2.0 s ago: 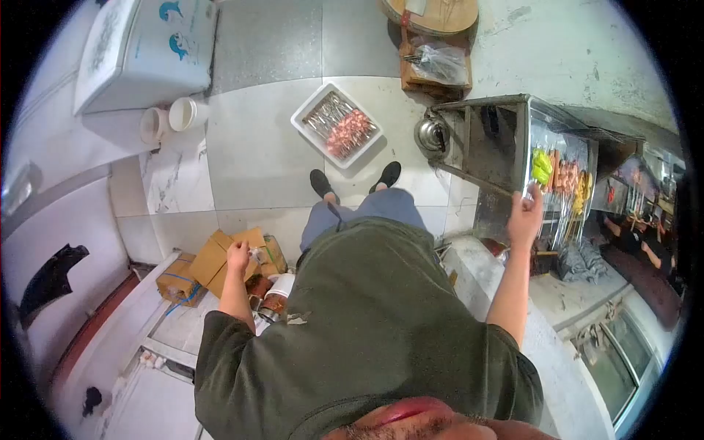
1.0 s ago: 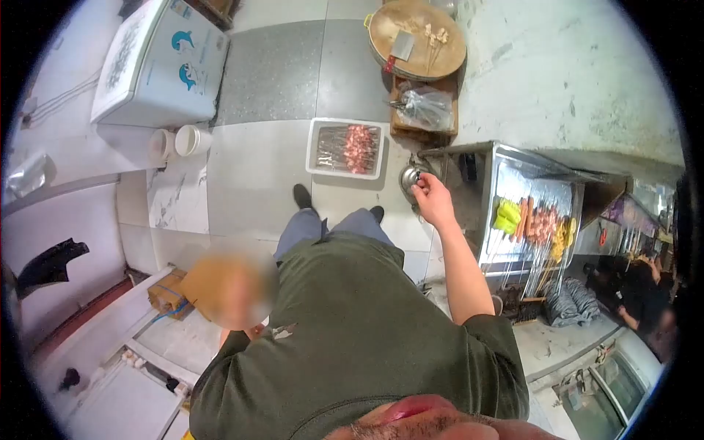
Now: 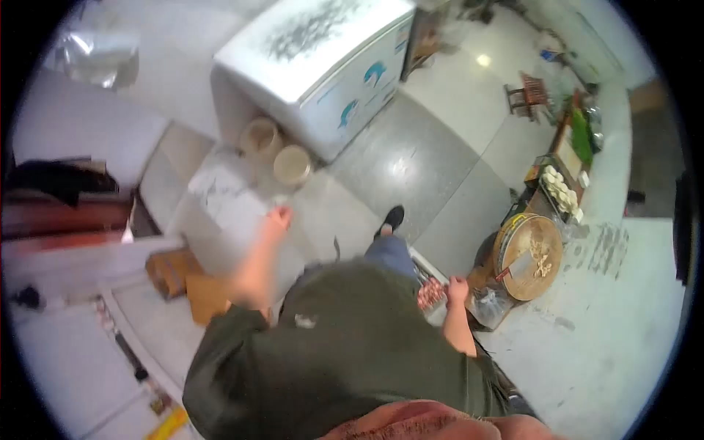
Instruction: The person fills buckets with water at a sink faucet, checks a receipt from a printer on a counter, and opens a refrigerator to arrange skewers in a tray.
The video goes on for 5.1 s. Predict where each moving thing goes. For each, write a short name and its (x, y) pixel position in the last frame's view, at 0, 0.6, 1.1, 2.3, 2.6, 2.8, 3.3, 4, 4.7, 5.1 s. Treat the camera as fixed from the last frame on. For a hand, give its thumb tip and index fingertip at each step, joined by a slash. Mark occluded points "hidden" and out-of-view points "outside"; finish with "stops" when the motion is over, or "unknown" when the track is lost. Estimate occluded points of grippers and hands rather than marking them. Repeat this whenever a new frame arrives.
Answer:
white plastic bucket with red label: (261, 139) (261, 139) (261, 139) (240, 144) (206, 146) (183, 122) outside (543, 1) outside outside
left hand: (292, 213)/(288, 214) (267, 228)/(267, 231) (241, 202)/(242, 205) (239, 159)/(240, 162) (202, 166)/(201, 171) (176, 148)/(169, 151) outside outside outside outside
right hand: (451, 277)/(453, 278) (481, 168)/(482, 173) (287, 63)/(290, 46) (263, 73)/(279, 58) (267, 71)/(275, 59) (274, 84)/(280, 63) (442, 43)/(444, 36) (555, 131)/(556, 140) (574, 49)/(578, 54) (569, 41)/(571, 44)

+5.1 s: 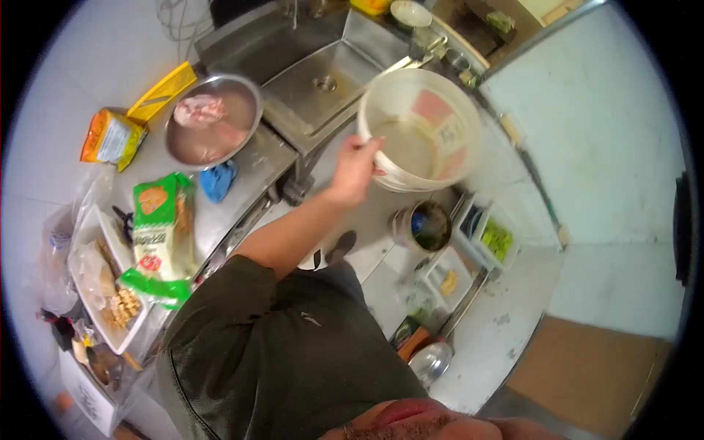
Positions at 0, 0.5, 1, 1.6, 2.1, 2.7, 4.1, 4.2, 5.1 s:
white plastic bucket with red label: (418, 130) (350, 42) (324, 58) (332, 62) stops
metal faucet handle: hidden (317, 12) (317, 12) (300, 13) (315, 18) stops
left hand: (379, 138)/(372, 144) (338, 50)/(335, 56) (325, 68)/(323, 75) (340, 78)/(340, 84) (365, 97)/(363, 103) (432, 213)/(436, 212) (292, 25)/(280, 31) (273, 36)/(265, 43) (271, 41)/(276, 43)
right hand: (382, 349)/(387, 349) (493, 143)/(492, 143) (406, 38)/(404, 39) (303, 2)/(299, 6) (324, 21)/(322, 19) (341, 39)/(345, 41) (283, 26)/(271, 36) (280, 24)/(269, 32) (285, 26)/(274, 32)

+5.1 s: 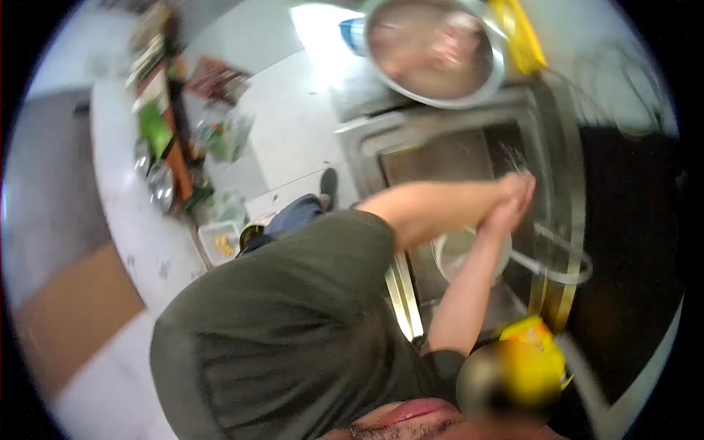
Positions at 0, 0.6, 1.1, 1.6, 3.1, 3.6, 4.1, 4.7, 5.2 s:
left hand: (526, 177)/(523, 185) (519, 199)/(514, 193) (516, 178)/(505, 187) (480, 213)/(479, 218) (448, 198)/(437, 203) (446, 206)/(440, 209) (463, 241)/(460, 241) (464, 244)/(459, 245) (468, 244)/(462, 247)
right hand: (527, 191)/(528, 174) (518, 176)/(505, 168) (493, 191)/(492, 191) (504, 215)/(501, 213) (433, 326)/(433, 325) (448, 323)/(448, 318) (448, 327)/(445, 321) (445, 318)/(443, 312) (449, 318)/(446, 313)

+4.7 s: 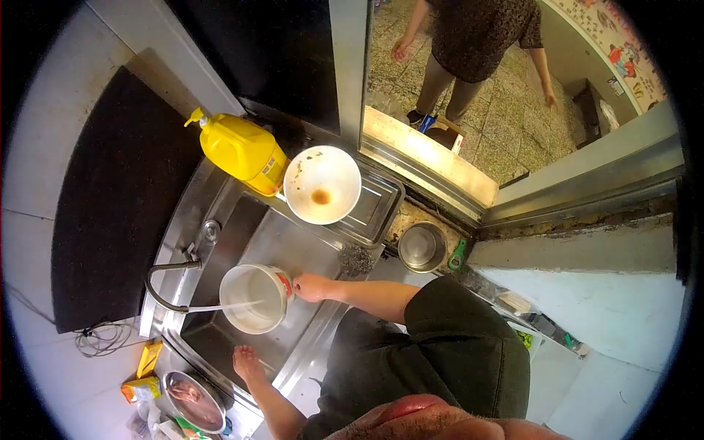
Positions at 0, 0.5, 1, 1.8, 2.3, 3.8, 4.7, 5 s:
left hand: (237, 347)/(240, 348) (234, 345)/(238, 347) (232, 339)/(237, 341) (218, 344)/(222, 331) (223, 344)/(225, 323) (237, 360)/(244, 358) (199, 368)/(200, 357) (229, 374)/(233, 372)
right hand: (296, 289)/(297, 291) (290, 293)/(292, 294) (284, 293)/(285, 293) (218, 346)/(219, 339) (222, 335)/(216, 326) (212, 297)/(216, 303) (202, 379)/(199, 366) (255, 341)/(254, 330)

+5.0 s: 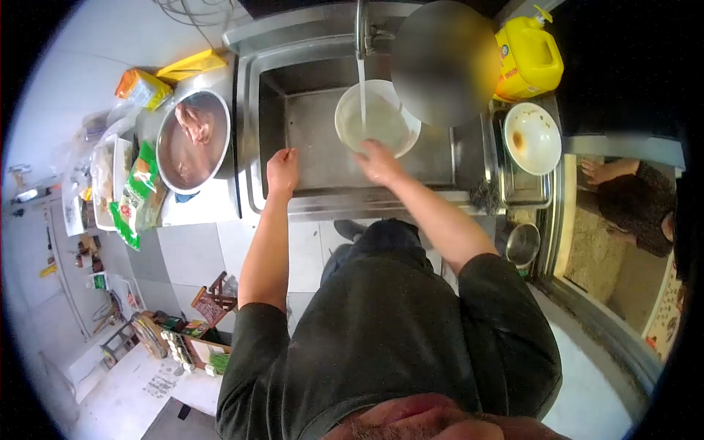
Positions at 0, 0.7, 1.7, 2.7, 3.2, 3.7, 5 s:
left hand: (295, 149)/(295, 152) (316, 172)/(310, 170) (357, 144)/(358, 143) (350, 167)/(352, 163) (216, 261)/(218, 256) (233, 316)/(235, 314) (250, 340)/(254, 337)
right hand: (359, 152)/(365, 143) (425, 193)/(438, 190) (430, 161)/(425, 160) (379, 155)/(382, 139) (385, 201)/(400, 190) (386, 164)/(401, 153) (127, 260)/(118, 253)

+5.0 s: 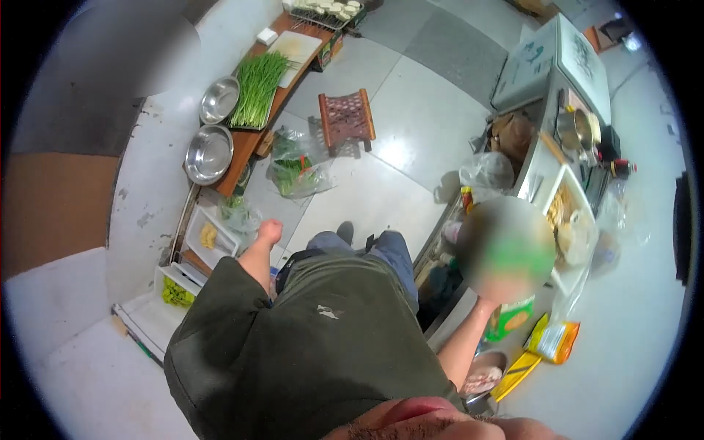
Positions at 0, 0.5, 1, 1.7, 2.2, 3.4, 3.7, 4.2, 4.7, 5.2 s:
plain white plastic bucket: hidden hidden hidden (529, 45) (529, 45) (531, 17) outside outside (522, 6) (517, 10)
left hand: (279, 224)/(280, 225) (338, 183)/(334, 184) (393, 56)/(388, 58) outside outside outside outside outside (570, 15)/(568, 17) (580, 45)/(579, 48)
right hand: (502, 261)/(520, 260) (544, 88)/(552, 89) (529, 53)/(533, 56) (533, 27)/(533, 31) (530, 9)/(530, 12) (525, 17)/(524, 17) outside outside outside outside

